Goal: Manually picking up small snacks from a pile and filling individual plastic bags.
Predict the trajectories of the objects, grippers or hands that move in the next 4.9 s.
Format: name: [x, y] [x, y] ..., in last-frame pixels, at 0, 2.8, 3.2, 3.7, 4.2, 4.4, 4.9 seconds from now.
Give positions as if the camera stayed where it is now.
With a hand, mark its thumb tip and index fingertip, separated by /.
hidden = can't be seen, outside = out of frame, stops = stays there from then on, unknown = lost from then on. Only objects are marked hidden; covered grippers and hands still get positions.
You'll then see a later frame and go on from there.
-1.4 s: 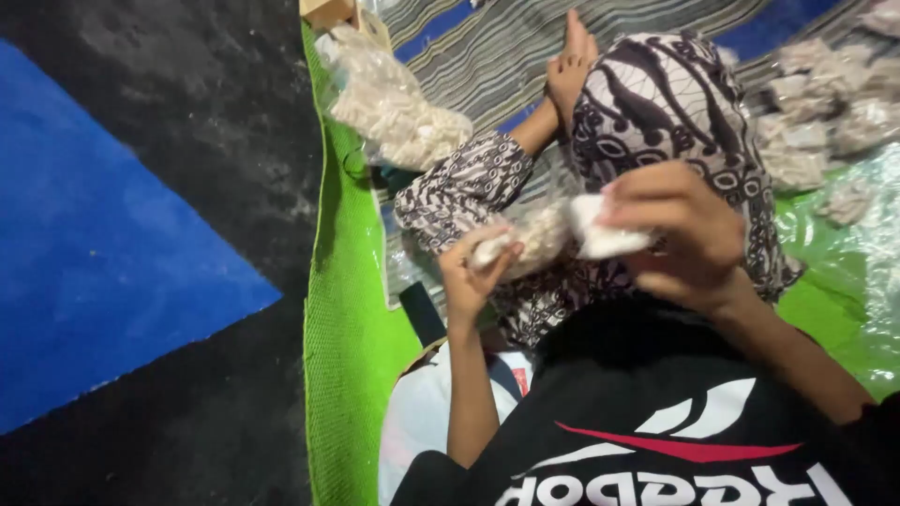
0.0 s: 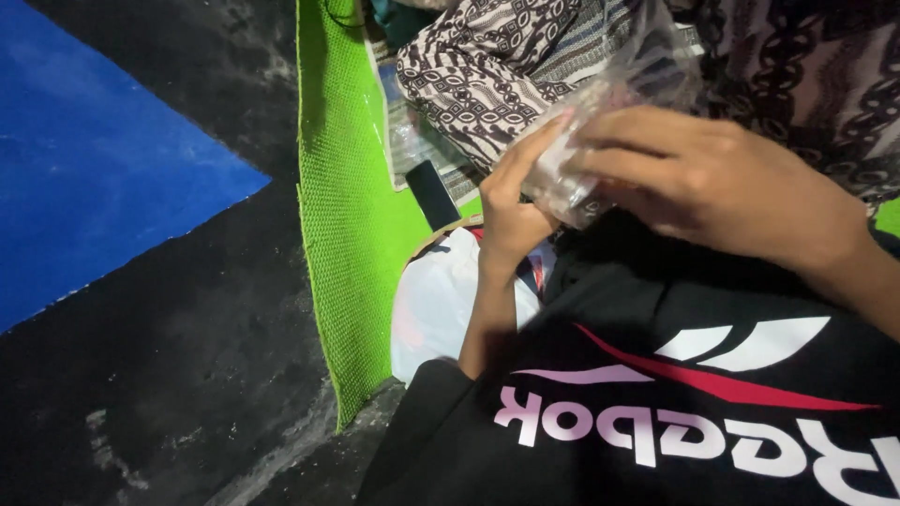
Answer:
clear plastic bag filled with snack packets: [598, 141] outside [799, 1] [842, 43] [842, 49] [847, 56] [826, 67]
small packet of white snacks: hidden outside outside outside [898, 91] [898, 66] hidden
left hand: [592, 185]/[560, 126] outside outside [833, 74]/[804, 55] [848, 4]/[813, 23] outside/[834, 7] [878, 24]/outside
right hand: [608, 196]/[571, 159] outside outside outside outside outside [875, 115]/[851, 66]

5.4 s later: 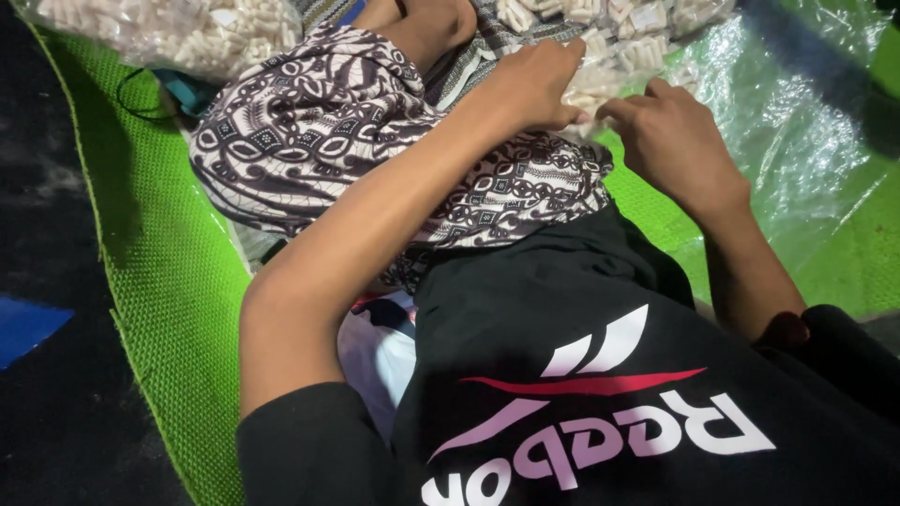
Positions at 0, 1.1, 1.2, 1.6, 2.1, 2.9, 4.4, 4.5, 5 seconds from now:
clear plastic bag filled with snack packets: [585, 107] [597, 113] [598, 112] [593, 109] [589, 114] [583, 110] [598, 105] [603, 108] [591, 114]
small packet of white snacks: [683, 73] [683, 73] [683, 73] [681, 100] [613, 109] hidden hidden hidden hidden
small packet of white snacks: [643, 55] [643, 55] [643, 55] [643, 55] [643, 55] [643, 55] [690, 38] [724, 14] [637, 111]
left hand: [582, 125]/[572, 66] [553, 96]/[567, 92] [551, 103]/[559, 99] [549, 100]/[559, 96] [571, 80]/[566, 77] [571, 106]/[565, 86] [609, 110]/[575, 69] [615, 102]/[589, 63] [573, 81]/[623, 21]
right hand: [631, 127]/[609, 122] [654, 102]/[644, 105] [741, 43]/[720, 61] [679, 114]/[672, 81] [646, 137]/[619, 109] [596, 116]/[601, 94] [689, 48]/[744, 1] [725, 29]/outside [673, 130]/[665, 82]

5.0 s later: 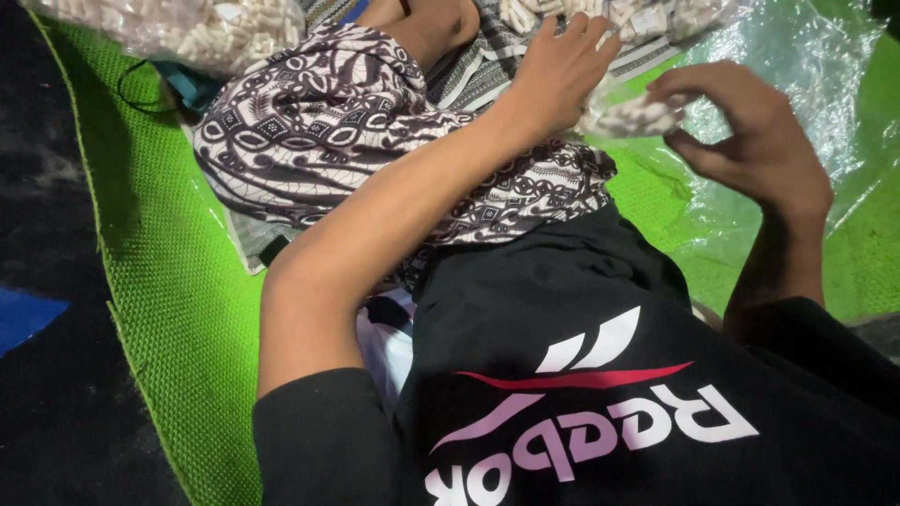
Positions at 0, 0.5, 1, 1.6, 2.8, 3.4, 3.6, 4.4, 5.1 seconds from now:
clear plastic bag filled with snack packets: [588, 118] [595, 122] [614, 100] [612, 97] [594, 94] [603, 91] [606, 94] [590, 95] [584, 98]
left hand: [571, 85]/[620, 28] [591, 122]/[634, 47] [597, 104]/[647, 47] [577, 101]/[571, 102] [570, 117]/[578, 74] [564, 133]/[566, 87] [556, 114]/[563, 88] [565, 101]/[572, 75] [564, 93]/[569, 81]
right hand: [668, 135]/[660, 88] [646, 122]/[633, 100] [661, 109]/[657, 65] [645, 101]/[638, 70] [625, 113]/[610, 90] [615, 42]/[613, 14] [596, 50]/[597, 29] [622, 82]/[609, 64] [606, 65]/[600, 75]

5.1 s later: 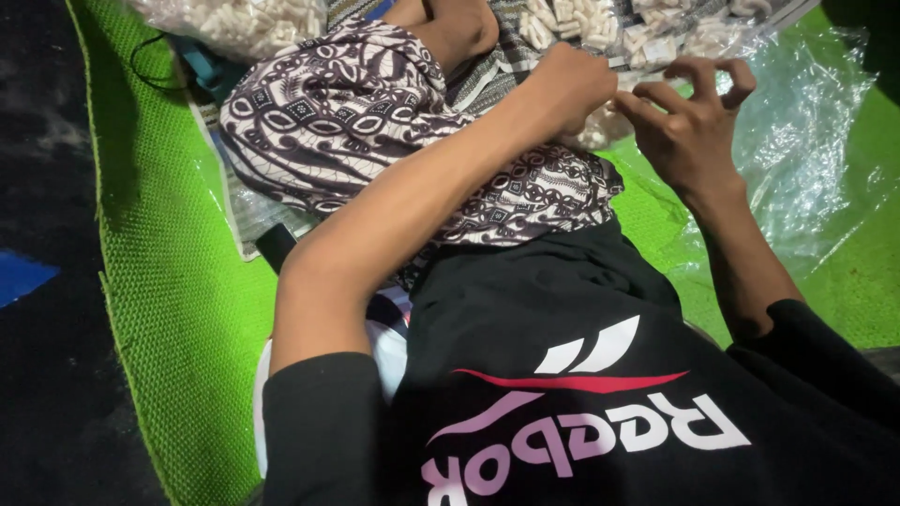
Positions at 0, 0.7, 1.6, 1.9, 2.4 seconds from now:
clear plastic bag filled with snack packets: [599, 121] [608, 121] hidden hidden outside
left hand: [579, 114]/[585, 103] [582, 96]/[603, 98] unknown
right hand: [625, 91]/[619, 100] [613, 157]/[630, 111] unknown

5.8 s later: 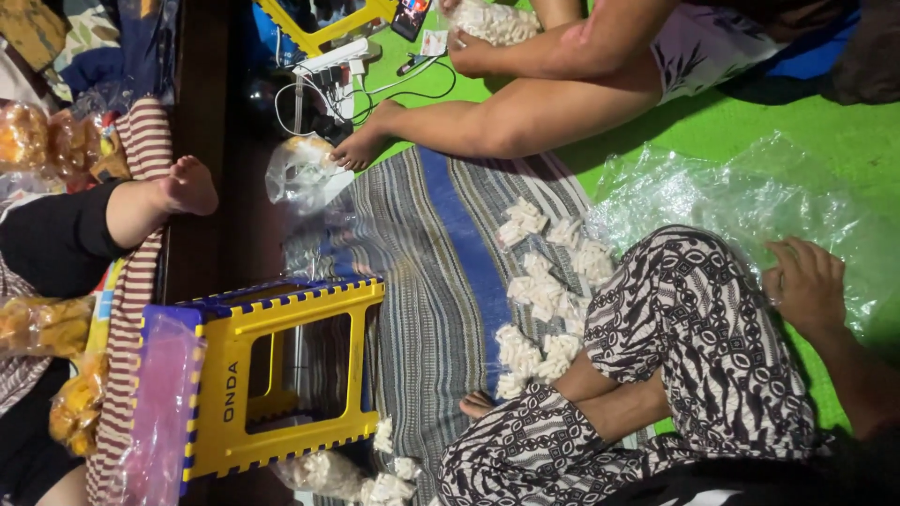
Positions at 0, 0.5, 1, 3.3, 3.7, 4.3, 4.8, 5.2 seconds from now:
empty clear plastic bag: hidden hidden [281, 412] hidden hidden outside outside [698, 435]

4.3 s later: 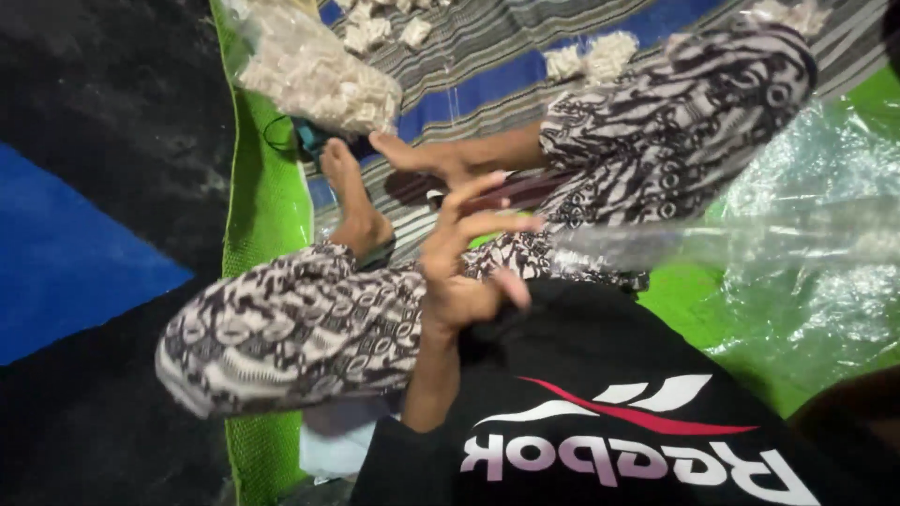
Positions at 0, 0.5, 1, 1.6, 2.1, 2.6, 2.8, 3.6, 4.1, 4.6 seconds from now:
empty clear plastic bag: [710, 239] [674, 217] [671, 170] [648, 203] [650, 214] [689, 160] outside [658, 166] [667, 137] [626, 168]
left hand: [530, 290]/[524, 227] [517, 223]/[502, 198] [536, 222]/[519, 195] [495, 200]/[503, 200] [490, 201]/[499, 196] [549, 217]/[540, 185] [556, 216]/[554, 196] [548, 213]/[507, 153] [524, 198]/[520, 191] [532, 211]/[527, 199]

